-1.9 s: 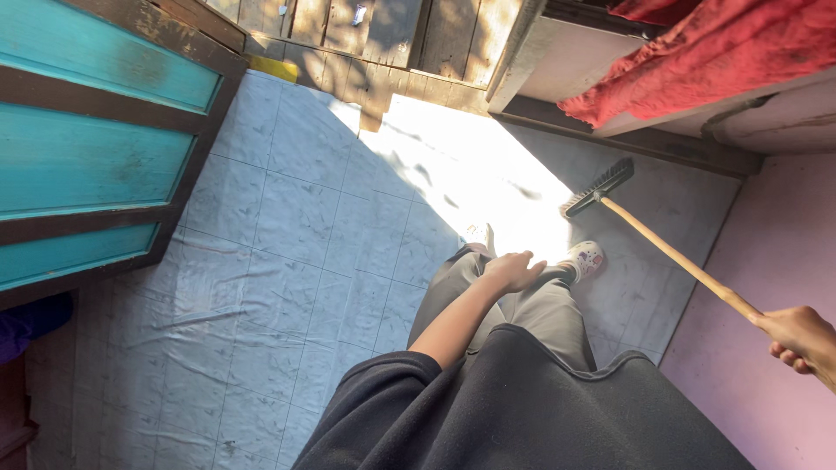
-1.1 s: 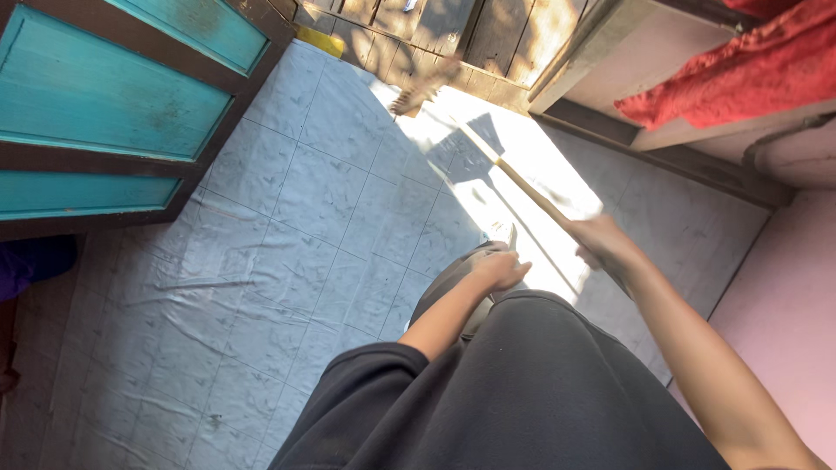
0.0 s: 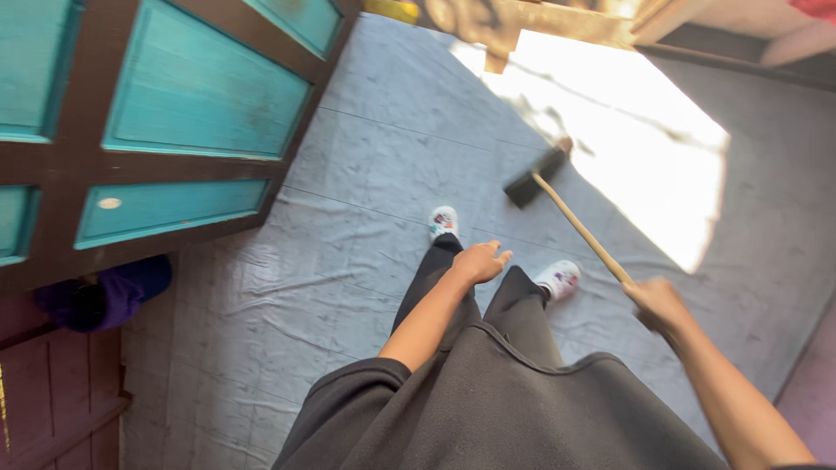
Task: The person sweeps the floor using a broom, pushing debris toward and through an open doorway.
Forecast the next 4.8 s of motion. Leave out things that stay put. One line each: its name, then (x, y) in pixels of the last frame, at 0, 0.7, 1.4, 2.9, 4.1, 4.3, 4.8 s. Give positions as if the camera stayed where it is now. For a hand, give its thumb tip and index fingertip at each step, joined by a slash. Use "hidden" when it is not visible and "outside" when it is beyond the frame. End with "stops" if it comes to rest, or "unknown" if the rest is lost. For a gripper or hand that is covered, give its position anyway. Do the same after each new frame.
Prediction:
wooden-handled broom: (585, 234) (594, 223) (450, 140) outside (444, 13) (357, 109) outside
left hand: (509, 253)/(496, 244) (483, 249)/(476, 238) (429, 232)/(423, 226) (436, 101)/(425, 107) (425, 78)/(413, 85) (403, 92)/(394, 92) (383, 78)/(383, 78)
right hand: (626, 287)/(628, 300) (628, 294)/(632, 311) (492, 184)/(503, 198) outside outside/(547, 7) (419, 86)/(437, 86) outside

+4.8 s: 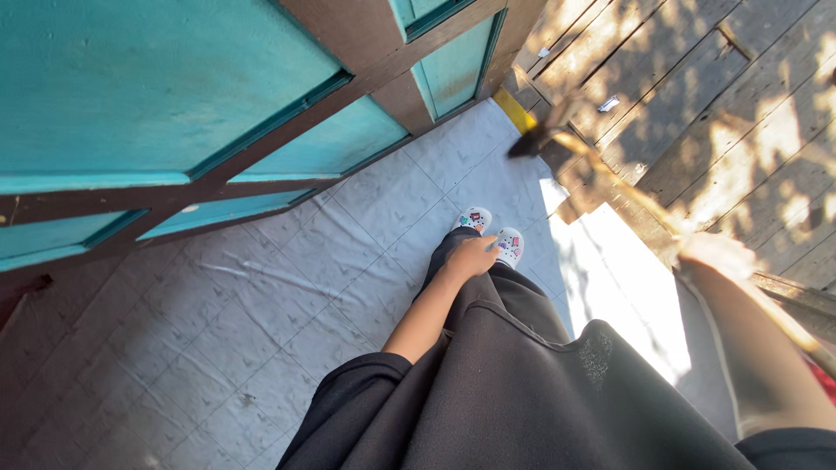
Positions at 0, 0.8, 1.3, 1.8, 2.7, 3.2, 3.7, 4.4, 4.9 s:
wooden-handled broom: (630, 193) (493, 226) (691, 193) (589, 319) (376, 351) (340, 398) (411, 298) (460, 286) (373, 385)
left hand: (496, 248)/(492, 235) (493, 249)/(483, 237) (505, 249)/(498, 231) (529, 333)/(562, 324) (344, 313)/(345, 324) (370, 282)/(373, 268) (424, 218)/(427, 204) (422, 234)/(431, 223) (417, 221)/(426, 210)
right hand: (674, 237)/(696, 254) (533, 252)/(549, 258) (683, 270)/(684, 289) (549, 374)/(533, 394) (312, 363)/(291, 366) (279, 406)/(263, 409) (361, 316)/(357, 325) (397, 325)/(392, 323) (322, 402)/(310, 413)

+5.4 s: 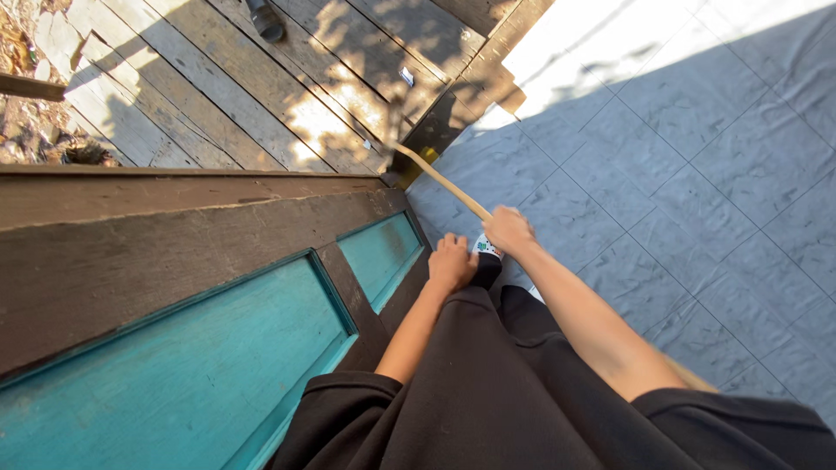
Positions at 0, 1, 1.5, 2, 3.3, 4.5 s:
wooden-handled broom: (460, 195) (734, 360) (543, 261) (636, 280) (718, 210) (706, 157)
left hand: (478, 255)/(465, 245) (550, 304)/(544, 287) (510, 290)/(512, 258) (534, 296)/(548, 261) (615, 267)/(610, 233) (598, 247)/(592, 203)
right hand: (488, 227)/(502, 225) (746, 457)/(751, 464) (564, 314)/(569, 316) (652, 342)/(651, 346) (763, 276)/(757, 282) (763, 232)/(772, 249)

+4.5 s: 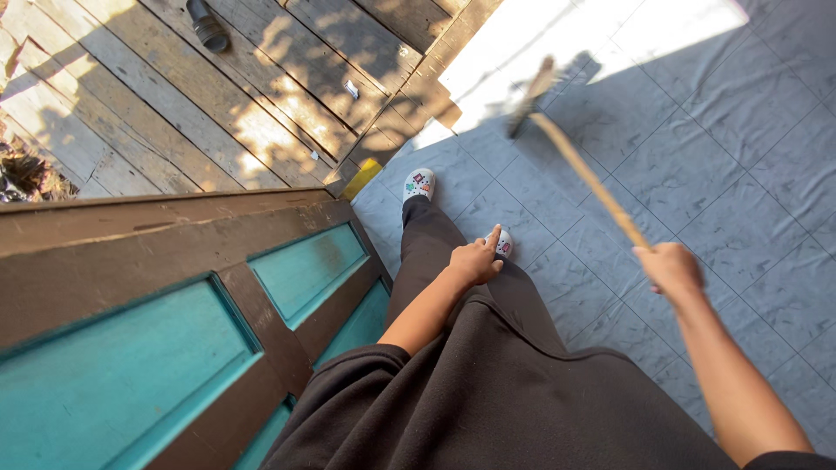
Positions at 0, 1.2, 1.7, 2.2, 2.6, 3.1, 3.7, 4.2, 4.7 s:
wooden-handled broom: (593, 183) (510, 75) (402, 129) (460, 13) (418, 75) (437, 23) (353, 137) (491, 79) (435, 149)
left hand: (500, 265)/(496, 224) (405, 188)/(400, 162) (395, 180)/(383, 149) (387, 172)/(375, 143) (379, 178)/(366, 155) (388, 172)/(378, 148) (388, 181)/(373, 149) (416, 198)/(412, 165) (392, 200)/(388, 169)
right hand: (638, 251)/(647, 266) (548, 125)/(560, 129) (444, 153)/(455, 153) (505, 50)/(521, 55) (469, 93)/(475, 94) (492, 57)/(505, 59) (398, 148)/(414, 150) (539, 140)/(551, 150) (477, 183)/(484, 182)

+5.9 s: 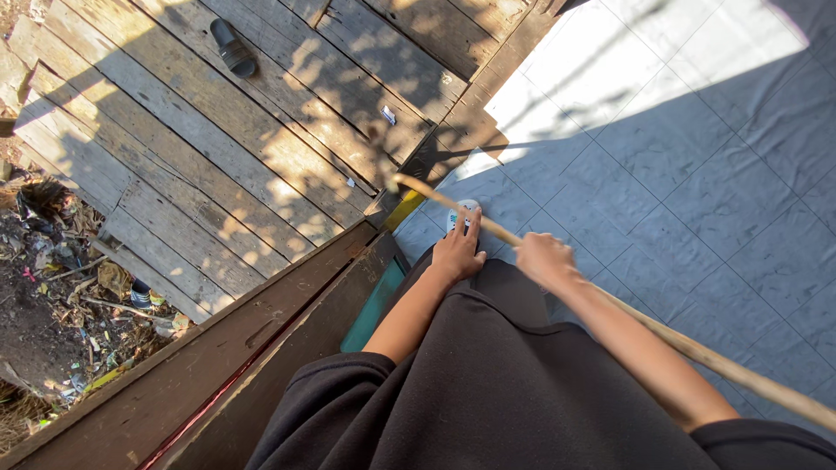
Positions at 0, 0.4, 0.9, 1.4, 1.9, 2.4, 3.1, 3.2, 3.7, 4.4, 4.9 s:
wooden-handled broom: (478, 219) (482, 213) (706, 212) (474, 222) (556, 186) (550, 199) (525, 119) (522, 131) (447, 209) (424, 235) (565, 157)
left hand: (483, 257)/(476, 210) (481, 259)/(476, 221) (518, 272)/(520, 237) (498, 264)/(495, 225) (519, 267)/(522, 226) (475, 262)/(465, 222) (485, 258)/(473, 216) (481, 260)/(468, 220) (482, 251)/(469, 208) (474, 256)/(458, 215) (500, 266)/(490, 232)
right hand: (522, 251)/(533, 257) (534, 254)/(540, 262) (723, 301)/(731, 314) (510, 262)/(520, 261) (603, 258)/(606, 263) (589, 256)/(599, 255) (572, 181)/(579, 177) (568, 188)/(575, 182) (500, 235)/(509, 232) (490, 252)/(492, 247) (621, 227)/(633, 228)

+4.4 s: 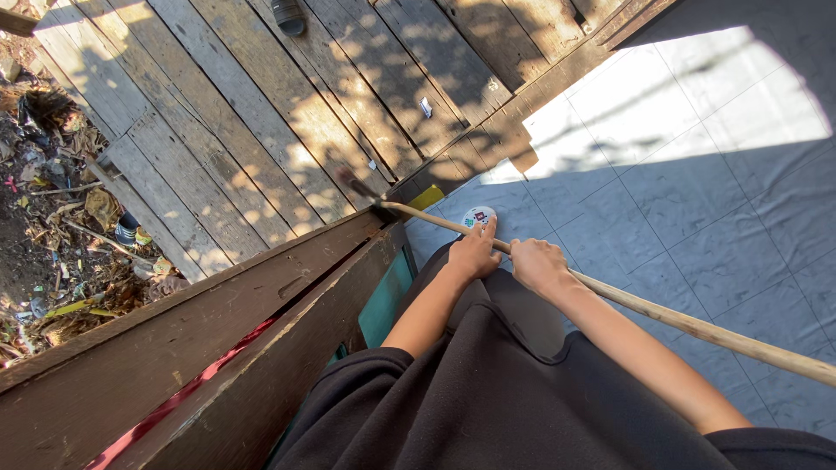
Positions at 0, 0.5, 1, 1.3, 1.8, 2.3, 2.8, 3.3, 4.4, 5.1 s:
wooden-handled broom: (457, 227) (612, 182) (455, 226) (488, 197) (640, 296) (630, 335) (516, 199) (686, 337) (724, 330) (815, 424)
left hand: (500, 258)/(492, 215) (520, 273)/(516, 240) (497, 273)/(492, 233) (486, 259)/(477, 219) (560, 305)/(583, 269) (520, 291)/(534, 257) (507, 258)/(523, 221) (571, 330)/(590, 303) (658, 380)/(671, 344) (651, 341)/(661, 307)
right hand: (519, 257)/(521, 253) (653, 259)/(662, 263) (506, 269)/(511, 267) (534, 250)/(539, 257) (642, 382)/(642, 382) (621, 398)/(627, 403) (534, 265)/(531, 262) (675, 419)/(668, 420) (730, 404)/(718, 412) outside

